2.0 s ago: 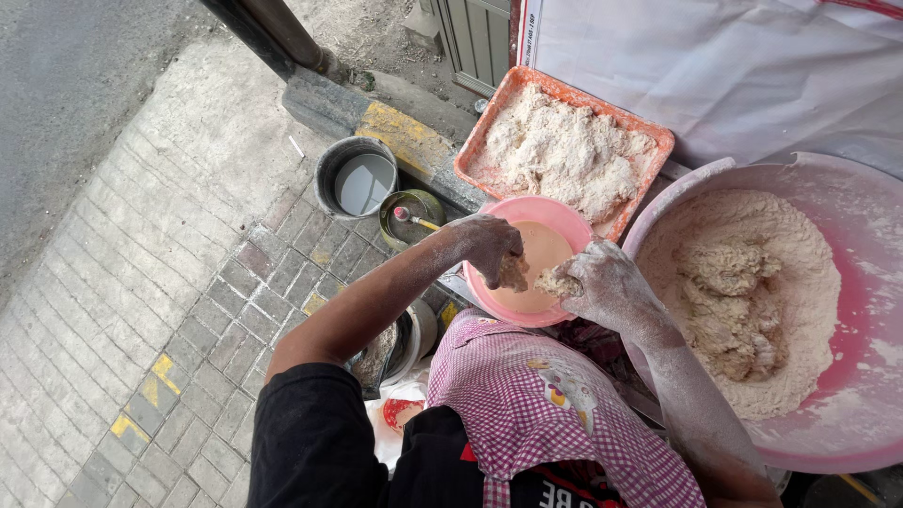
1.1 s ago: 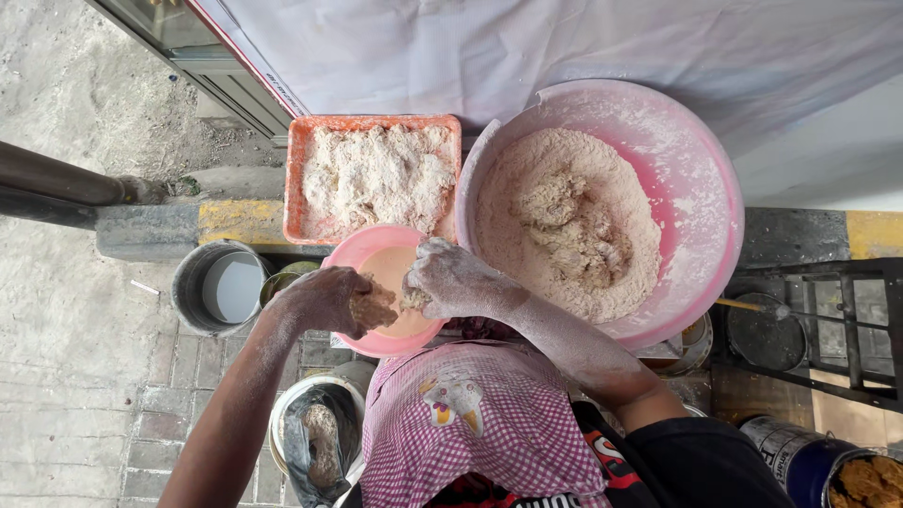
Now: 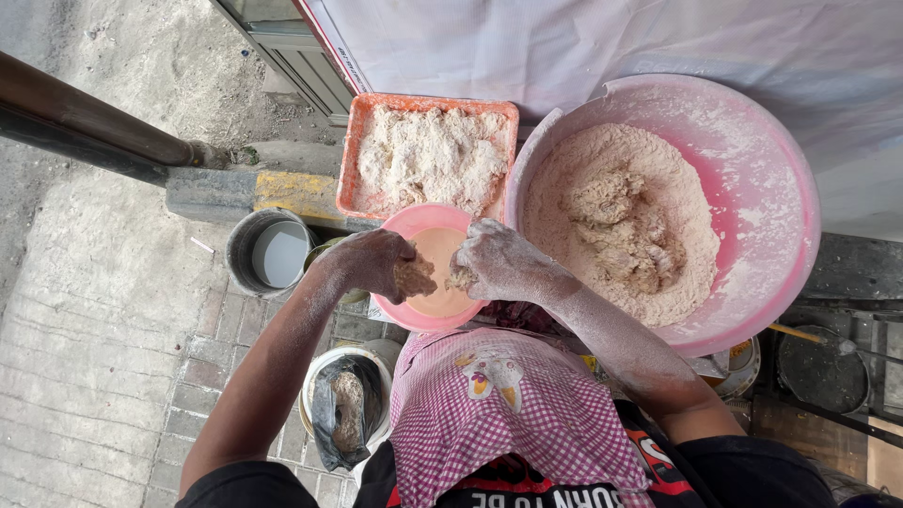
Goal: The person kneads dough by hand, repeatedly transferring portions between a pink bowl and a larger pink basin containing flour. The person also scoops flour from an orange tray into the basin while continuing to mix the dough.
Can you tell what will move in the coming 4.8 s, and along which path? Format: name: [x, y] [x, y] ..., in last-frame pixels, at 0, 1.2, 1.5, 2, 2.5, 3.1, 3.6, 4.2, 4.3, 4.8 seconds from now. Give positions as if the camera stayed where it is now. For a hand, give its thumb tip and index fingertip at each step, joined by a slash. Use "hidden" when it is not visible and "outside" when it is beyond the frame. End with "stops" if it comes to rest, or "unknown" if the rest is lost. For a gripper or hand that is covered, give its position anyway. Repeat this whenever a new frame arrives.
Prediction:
batter-coated dough piece: [413, 278] [422, 273] [422, 272] [422, 265] [419, 271] [415, 271] [416, 265] [461, 213] [502, 172] [677, 260]
small batter-coated dough piece: [460, 277] [456, 254] [457, 262] [455, 264] [456, 265] [470, 243] [657, 224] hidden hidden hidden
left hand: [392, 303]/[413, 268] [404, 296]/[411, 263] [406, 297]/[412, 264] [409, 295]/[416, 259] [410, 294]/[414, 258] [401, 297]/[404, 269] [406, 292]/[406, 258] [451, 248]/[456, 209] [490, 224]/[485, 176] [657, 276]/[676, 221]
right hand: [470, 288]/[462, 272] [462, 278]/[454, 254] [460, 284]/[455, 258] [456, 288]/[454, 264] [454, 282]/[452, 257] [470, 264]/[469, 234] [648, 214]/[660, 191] [661, 290]/[693, 272] [673, 286]/[704, 271] [685, 287]/[719, 274]

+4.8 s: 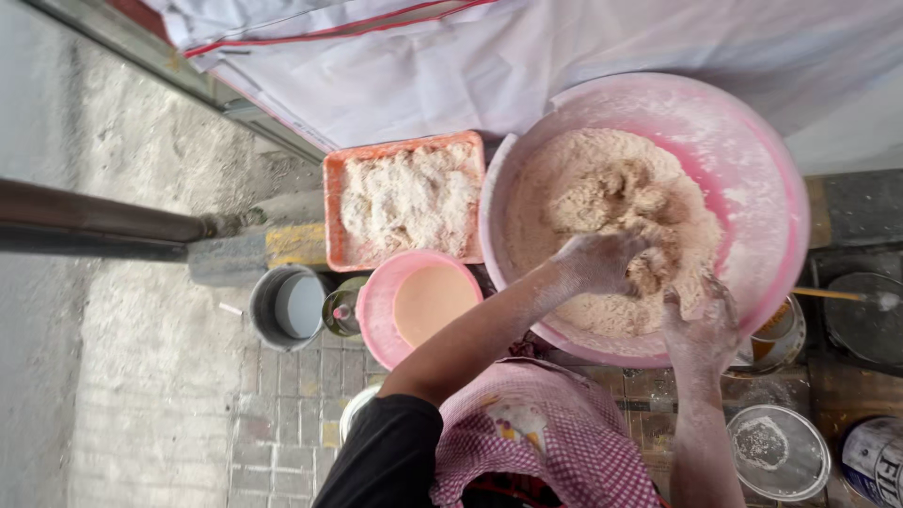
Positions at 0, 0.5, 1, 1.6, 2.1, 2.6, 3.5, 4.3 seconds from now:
left hand: [629, 290]/[642, 226] [407, 212]/[386, 196] [396, 223]/[384, 206] [423, 219]/[409, 200] [433, 191]/[420, 168] [335, 174]/[335, 158] [412, 220]/[398, 201] [373, 214]/[381, 184]
right hand: [668, 289]/[702, 270] [494, 240]/[495, 211] [433, 203]/[450, 174] [441, 215]/[435, 196] [468, 174]/[476, 156] [464, 183]/[453, 169] [452, 190]/[465, 167] [418, 191]/[416, 189]

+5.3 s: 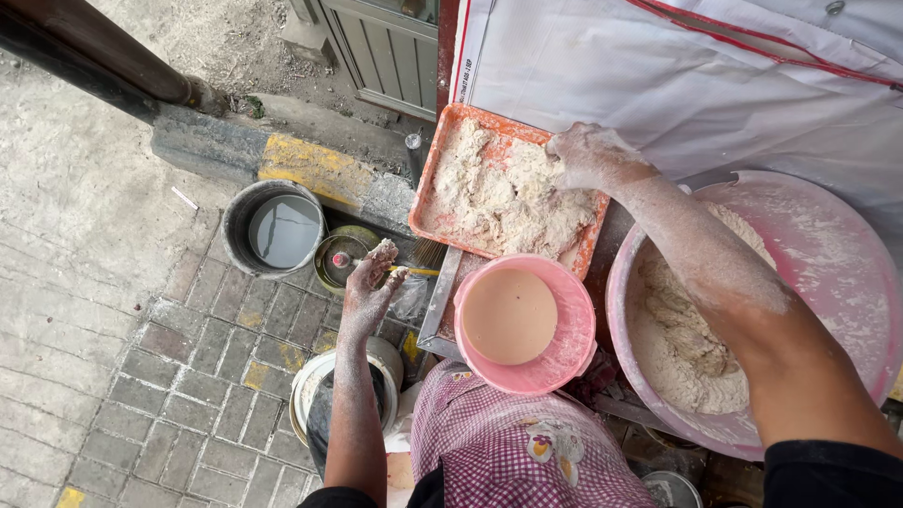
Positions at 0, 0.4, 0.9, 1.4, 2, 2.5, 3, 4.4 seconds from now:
large floury dough piece: hidden hidden hidden [535, 192] [547, 199] [564, 258] [498, 324] [500, 316]
left hand: [405, 274]/[388, 246] [465, 236]/[453, 212] [535, 181]/[524, 148] [521, 214]/[517, 184] [448, 243]/[424, 199] [391, 289]/[370, 256] [395, 290]/[377, 251] [410, 288]/[393, 247]
right hand: [561, 199]/[550, 161] [605, 202]/[608, 165] [596, 201]/[588, 165] [558, 194]/[545, 176] [570, 223]/[561, 192] [622, 293]/[600, 256] [528, 338]/[523, 327] [514, 349]/[520, 334]

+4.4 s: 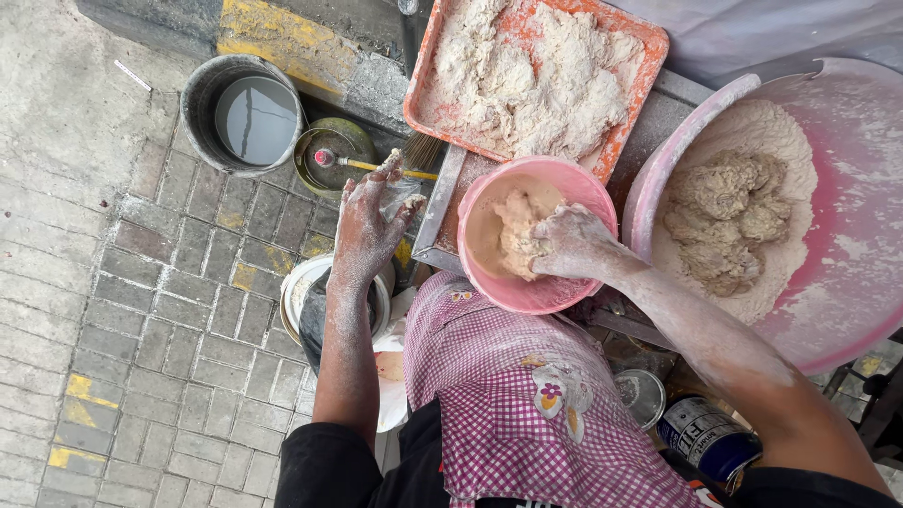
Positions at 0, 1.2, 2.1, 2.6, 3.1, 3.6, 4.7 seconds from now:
large floury dough piece: [521, 233] [549, 257] [536, 255] [534, 253] [533, 253] [531, 247] [524, 245]
left hand: [420, 204]/[397, 154] [515, 127]/[514, 99] [531, 124]/[545, 113] [492, 17]/outside [492, 101]/[498, 76] [537, 37]/[513, 24] [461, 63]/[473, 67]
right hand: [536, 269]/[542, 252] [551, 291]/[557, 271] [542, 303]/[538, 273] [538, 302]/[535, 269] [537, 301]/[533, 272] [535, 298]/[531, 268] [529, 298]/[530, 269]

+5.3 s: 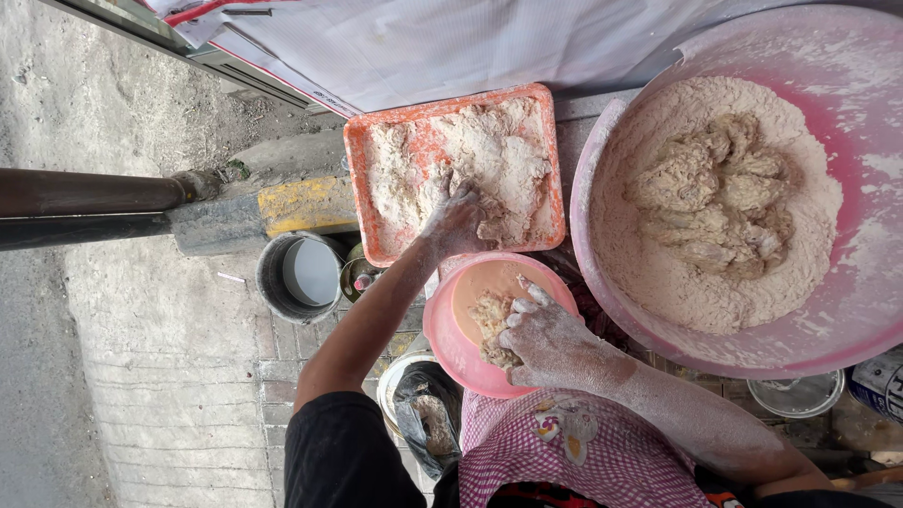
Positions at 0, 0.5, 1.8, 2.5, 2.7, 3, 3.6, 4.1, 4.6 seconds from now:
large floury dough piece: [495, 329] [497, 321] [491, 330] [495, 327] [505, 323] [528, 331] [557, 334] [556, 343] [729, 202]
ragged floury dough piece: hidden hidden [442, 142] [417, 132] [419, 141] [422, 186] [490, 369] [475, 352] [492, 331]
left hand: [493, 247]/[499, 209] [460, 191]/[446, 173] [461, 173]/[454, 140] [440, 157]/[420, 148] [441, 170]/[417, 159] [434, 212]/[410, 193] [485, 398]/[475, 374] [476, 385]/[462, 360] [493, 366]/[481, 343]
right hand: [515, 378]/[509, 348] [516, 374]/[512, 345] [509, 382]/[494, 351] [519, 380]/[515, 356] [518, 384]/[517, 356] [535, 397]/[534, 352] [578, 400]/[565, 352] [624, 412]/[606, 353] [838, 281]/[869, 228]

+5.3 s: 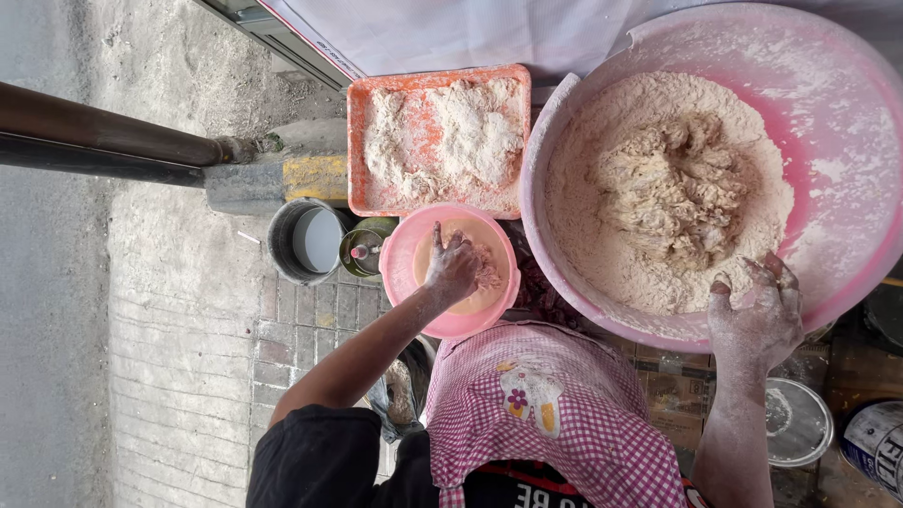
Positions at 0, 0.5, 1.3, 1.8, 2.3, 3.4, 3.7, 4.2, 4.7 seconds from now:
ragged floury dough piece: [478, 267] [486, 261] [443, 266] [453, 275] [475, 267] [463, 266] [483, 266] stops
flour-covered dough lump: hidden hidden [395, 165] [399, 158] [426, 146] [477, 105] [452, 134] [463, 73] [502, 60]
left hand: [471, 279]/[475, 257] [477, 281]/[474, 259] [456, 295]/[440, 270] [461, 303]/[454, 270] [482, 300]/[479, 265] [475, 294]/[473, 255] [493, 293]/[490, 260] [486, 288]/[487, 253] [486, 290]/[487, 258]
right hand: [724, 287]/[743, 270] [731, 288]/[746, 275] [419, 168]/[421, 143] [408, 152]/[411, 135] [424, 167]/[426, 142] [469, 112]/[483, 78] [470, 138]/[470, 98] [482, 90]/[481, 69] [527, 54]/[530, 27]

